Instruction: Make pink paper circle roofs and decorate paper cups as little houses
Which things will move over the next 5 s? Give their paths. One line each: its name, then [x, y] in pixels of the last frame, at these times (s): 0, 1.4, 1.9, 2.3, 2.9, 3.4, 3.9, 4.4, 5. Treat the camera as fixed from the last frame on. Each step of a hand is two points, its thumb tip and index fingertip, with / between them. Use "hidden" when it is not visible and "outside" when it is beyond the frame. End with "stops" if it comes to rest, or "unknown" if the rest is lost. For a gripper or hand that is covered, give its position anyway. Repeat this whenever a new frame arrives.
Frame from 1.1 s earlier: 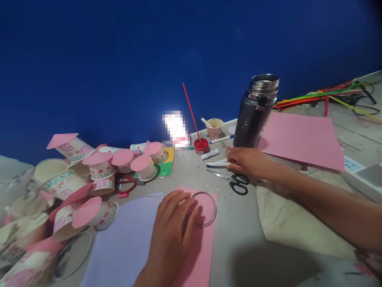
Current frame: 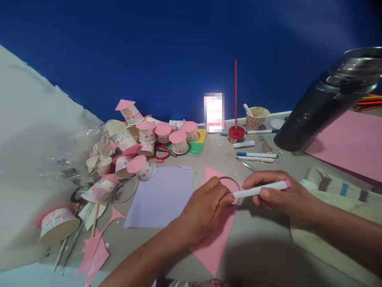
white marker with pink end: [261, 189] [256, 162] [207, 172] [202, 176] [233, 159] [260, 185] [278, 205] [245, 236] [225, 229]
pink paper sheet with circle cutout: [215, 233] [214, 204] [205, 214] [204, 214] [209, 205] [209, 200] [211, 203] [222, 235] [215, 239]
small pink marker cap: [230, 196] [218, 145] stops
left hand: [231, 195]/[233, 203] [241, 236]/[234, 206] [237, 225]/[233, 206] [241, 228]/[232, 205] [238, 237]/[232, 204] [236, 232]/[235, 203] [238, 225]/[235, 199] [210, 212]/[229, 178] [210, 209]/[230, 175]
right hand: [251, 192]/[244, 193] [246, 159]/[250, 166] [199, 173]/[211, 176] [196, 176]/[208, 177] [227, 159]/[237, 169] [252, 184]/[251, 189] [270, 201]/[267, 207] [238, 236]/[234, 229] [226, 224]/[226, 229]

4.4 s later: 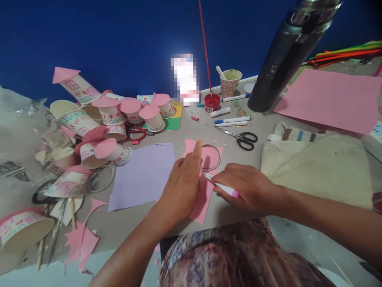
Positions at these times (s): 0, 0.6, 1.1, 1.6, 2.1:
white marker with pink end: [221, 187] [206, 188] [228, 183] [248, 150] [236, 119]
metal bangle ring: [209, 157] [207, 157] [207, 156] [207, 156] [156, 149]
pink paper sheet with circle cutout: [202, 191] [196, 196] [203, 190] [205, 189] [195, 186]
left hand: [191, 177]/[203, 141] [191, 175]/[205, 139] [192, 175]/[211, 169] [201, 172]/[210, 171] [154, 160]/[157, 162]
right hand: [217, 189]/[213, 186] [206, 184]/[207, 188] [226, 183]/[222, 184] [241, 152]/[236, 152] [242, 142]/[234, 130]

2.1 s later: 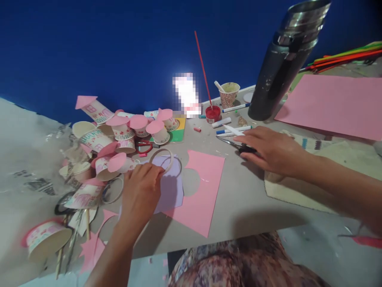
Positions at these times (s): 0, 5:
metal bangle ring: [161, 162] [155, 171]
left hand: [159, 172]/[162, 174] [192, 154]/[191, 159]

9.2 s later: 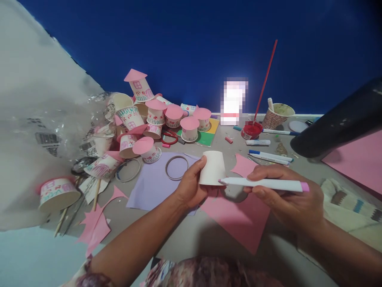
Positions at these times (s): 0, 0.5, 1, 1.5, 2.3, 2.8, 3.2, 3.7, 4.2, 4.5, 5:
white marker with pink end: [264, 184] [261, 188] [262, 184] [262, 191] [265, 185] [264, 193] [265, 188] [265, 190] [268, 191] [270, 189] [274, 189]
plain white paper cup: [213, 169] [212, 170] [214, 171] [214, 171] [216, 173] stops
right hand: [248, 186]/[248, 181] [245, 192]/[245, 186] [246, 187]/[246, 181] [246, 193]/[247, 187] [250, 185]/[250, 181] [247, 194]/[248, 189] [251, 189]/[250, 184] [248, 191]/[247, 186] [251, 191]/[249, 187] [253, 190]/[250, 186] [257, 187]/[255, 185]

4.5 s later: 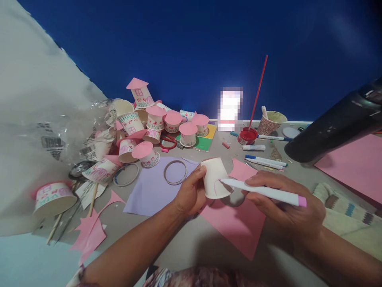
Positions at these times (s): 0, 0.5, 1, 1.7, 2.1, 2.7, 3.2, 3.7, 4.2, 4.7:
white marker with pink end: [263, 191] [267, 191] [264, 195] [264, 194] [267, 193] [271, 191] [271, 198] [272, 200] [274, 195] [272, 194]
right hand: [247, 192]/[244, 188] [251, 189]/[249, 188] [246, 196]/[244, 192] [248, 193]/[247, 191] [251, 191]/[250, 192] [254, 188]/[254, 189] [257, 195]/[254, 197] [256, 196]/[254, 201] [258, 190]/[252, 192] [255, 189]/[251, 193]

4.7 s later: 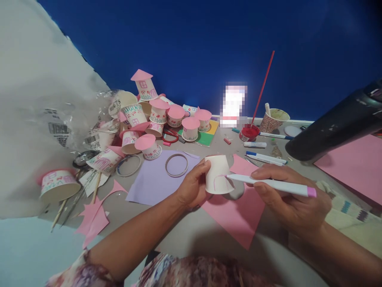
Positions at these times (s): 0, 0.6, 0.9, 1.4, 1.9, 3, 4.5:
white marker with pink end: [271, 184] [272, 185] [269, 186] [272, 186] [268, 191] [272, 187] [381, 107]
left hand: [214, 160]/[221, 157] [217, 163]/[219, 159] [218, 163]/[220, 160] [220, 163]/[220, 160] [220, 165]/[220, 162] [221, 164]/[220, 161] [209, 157]/[217, 153]
right hand: [255, 179]/[251, 183] [255, 180]/[252, 184] [251, 182]/[250, 184] [257, 181]/[255, 183] [251, 187]/[249, 188] [254, 182]/[251, 186] outside/[372, 103]

